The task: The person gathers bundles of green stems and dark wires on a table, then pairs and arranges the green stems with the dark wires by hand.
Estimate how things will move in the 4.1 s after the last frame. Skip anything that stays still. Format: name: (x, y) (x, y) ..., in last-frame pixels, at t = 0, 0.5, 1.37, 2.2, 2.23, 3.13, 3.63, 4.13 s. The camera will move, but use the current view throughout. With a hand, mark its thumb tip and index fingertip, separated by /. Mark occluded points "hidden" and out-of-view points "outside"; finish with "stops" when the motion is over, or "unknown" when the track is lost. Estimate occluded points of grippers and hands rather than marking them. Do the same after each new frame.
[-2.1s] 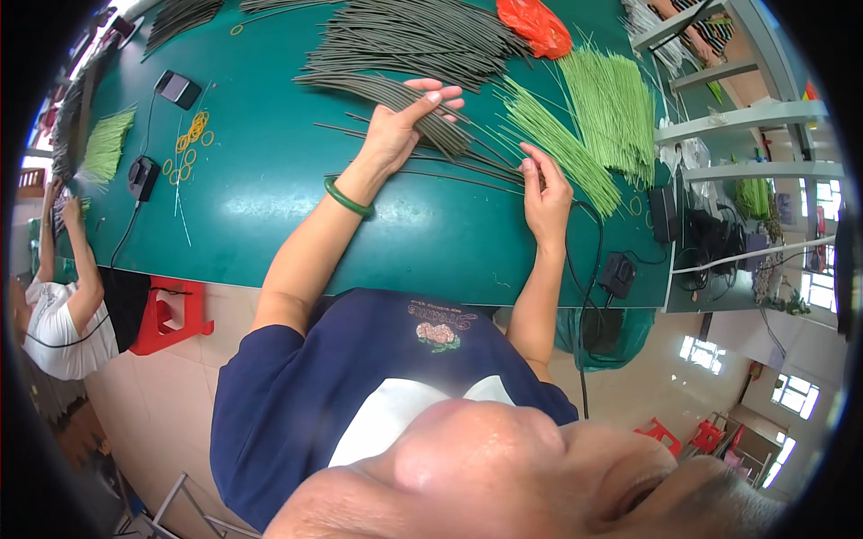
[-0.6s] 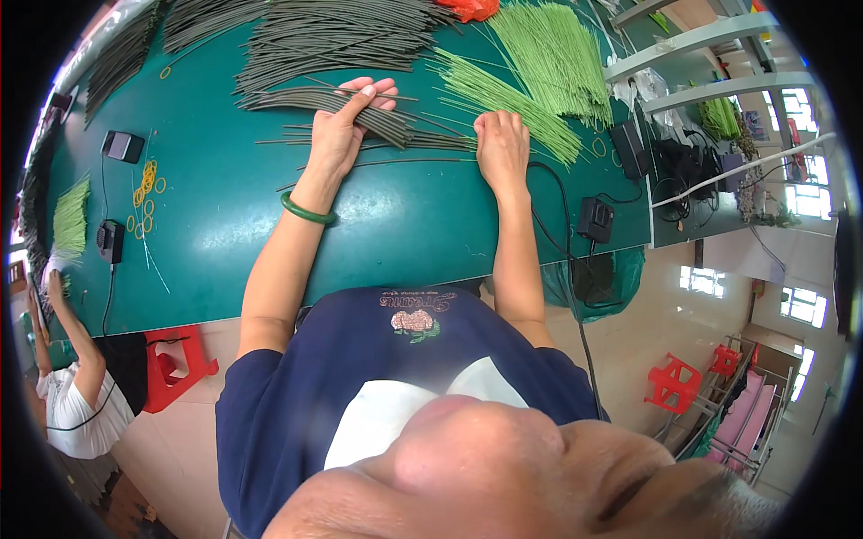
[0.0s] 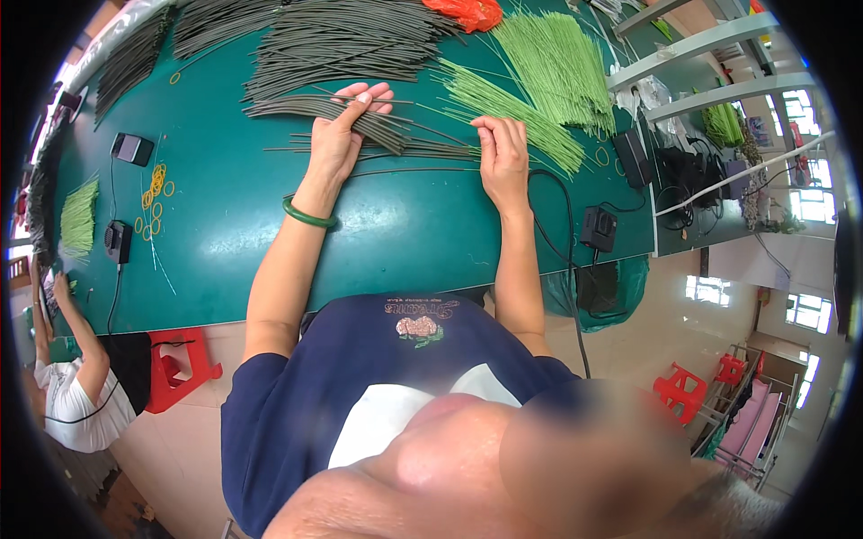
left hand: (365, 94)/(368, 85) (385, 100)/(387, 88) (340, 89)/(345, 86) (363, 98)/(358, 81) (369, 98)/(365, 80) (385, 98)/(383, 83) (381, 99)/(381, 84) (397, 108)/(399, 91)
right hand: (482, 127)/(477, 122) (454, 132)/(452, 116) (484, 132)/(481, 129) (471, 129)/(468, 123) (476, 130)/(473, 124) (478, 133)/(477, 127) (475, 131)/(473, 128) (457, 131)/(456, 128)

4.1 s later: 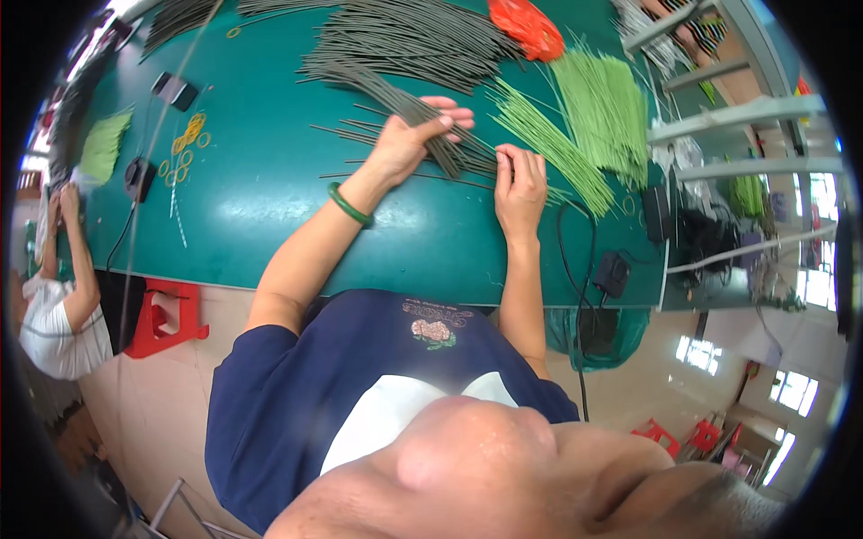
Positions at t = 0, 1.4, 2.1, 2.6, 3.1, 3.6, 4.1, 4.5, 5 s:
bundle of dark wires: (406, 108) (416, 106) (419, 106) (412, 105) (391, 99) (390, 106) (394, 102) (414, 103) (427, 106)
left hand: (450, 119)/(455, 102) (460, 115)/(468, 101) (463, 123)/(471, 112) (453, 112)/(460, 100) (437, 105)/(444, 90) (424, 99)/(431, 83) (429, 98)/(436, 83) (456, 115)/(463, 103) (472, 132)/(480, 120)
right hand: (502, 154)/(501, 150) (539, 159)/(541, 149) (558, 155)/(560, 148) (562, 158)/(564, 151) (516, 156)/(513, 146) (524, 163)/(520, 156) (523, 162)/(519, 156) (510, 161)/(510, 148) (495, 153)/(494, 141)

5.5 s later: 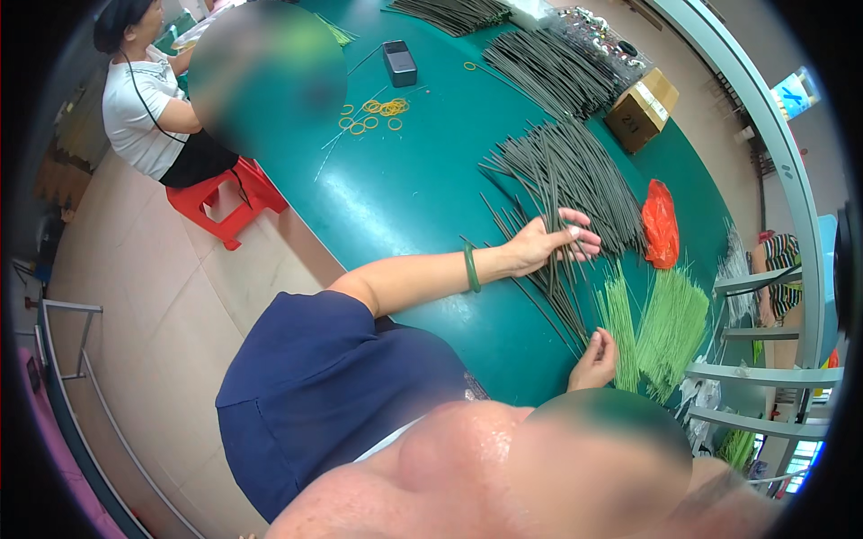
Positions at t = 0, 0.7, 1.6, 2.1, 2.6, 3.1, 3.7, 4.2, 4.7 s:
bundle of dark wires: (552, 216) (559, 239) (559, 243) (557, 243) (559, 246) (558, 247) (550, 244) (547, 236) (541, 235)
thin green stem: hidden hidden hidden hidden hidden hidden (594, 307) (583, 294) (578, 294)
left hand: (578, 229)/(588, 222) (578, 261)/(586, 243) (577, 261)/(586, 257) (578, 258)/(590, 248) (577, 261)/(589, 252) (576, 271)/(589, 252) (573, 263)/(581, 251) (571, 249)/(578, 236) (566, 242)/(574, 228)
right hand: (601, 336)/(603, 331) (609, 344)/(613, 338) (607, 344)/(612, 340) (607, 343)/(612, 339) (606, 342)/(611, 338) (620, 337)/(624, 333) (594, 328)/(597, 322) (587, 319)/(591, 314) (583, 323)/(587, 318)

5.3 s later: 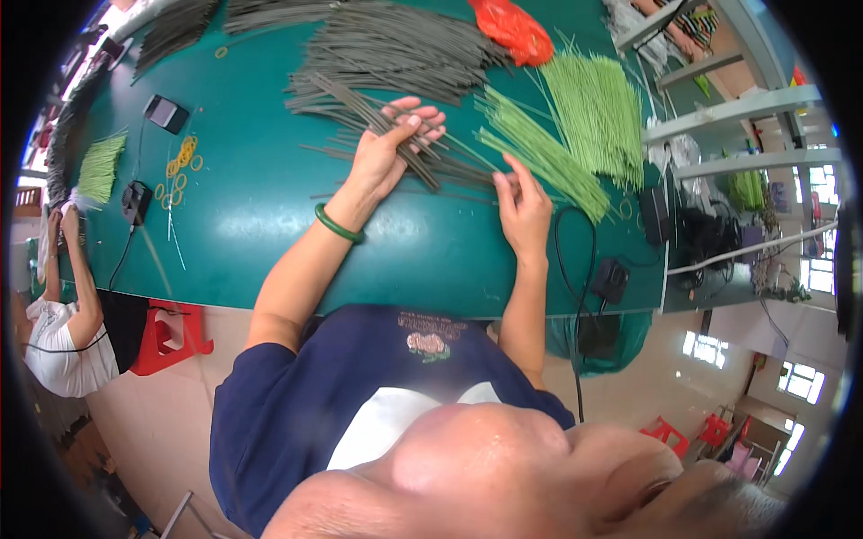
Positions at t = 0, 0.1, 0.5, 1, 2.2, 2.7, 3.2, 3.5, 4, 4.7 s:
bundle of dark wires: (386, 128) (384, 128) (411, 149) (395, 142) (381, 128) (382, 125) (411, 137) (380, 122) (403, 140) (403, 138)
left hand: (417, 118)/(419, 101) (419, 123)/(421, 106) (445, 145)/(447, 128) (416, 121)/(421, 106) (407, 111)/(407, 85) (417, 116)/(417, 88) (446, 140)/(454, 117) (414, 109)/(423, 87) (431, 128)/(430, 102) (434, 136)/(434, 103)
right hand: (499, 176)/(507, 159) (501, 175)/(508, 158) (500, 169)/(498, 164) (525, 173)/(525, 168) (505, 170)/(501, 162) (496, 175)/(496, 158) (492, 167)/(494, 162) (520, 173)/(522, 167) stops

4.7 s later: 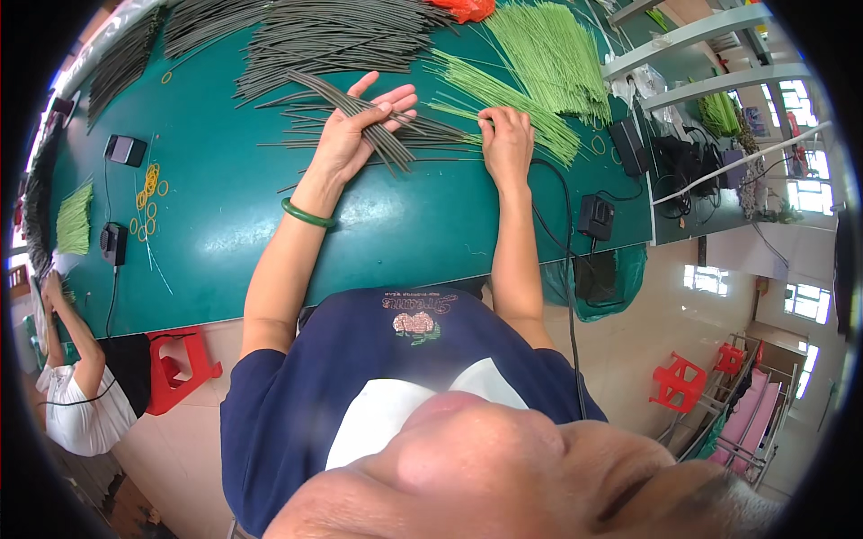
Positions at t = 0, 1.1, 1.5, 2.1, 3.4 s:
bundle of dark wires: (356, 113) (347, 110) (343, 110) (335, 107) (347, 53)
left hand: (385, 104)/(380, 73) (376, 98)/(373, 67) (373, 96)/(368, 65) (370, 92)/(362, 60) (345, 23)/(349, 27)
right hand: (484, 118)/(484, 116) (469, 119)/(467, 111) (465, 122)/(461, 116) (472, 124)/(472, 106) (464, 140)/(465, 130)

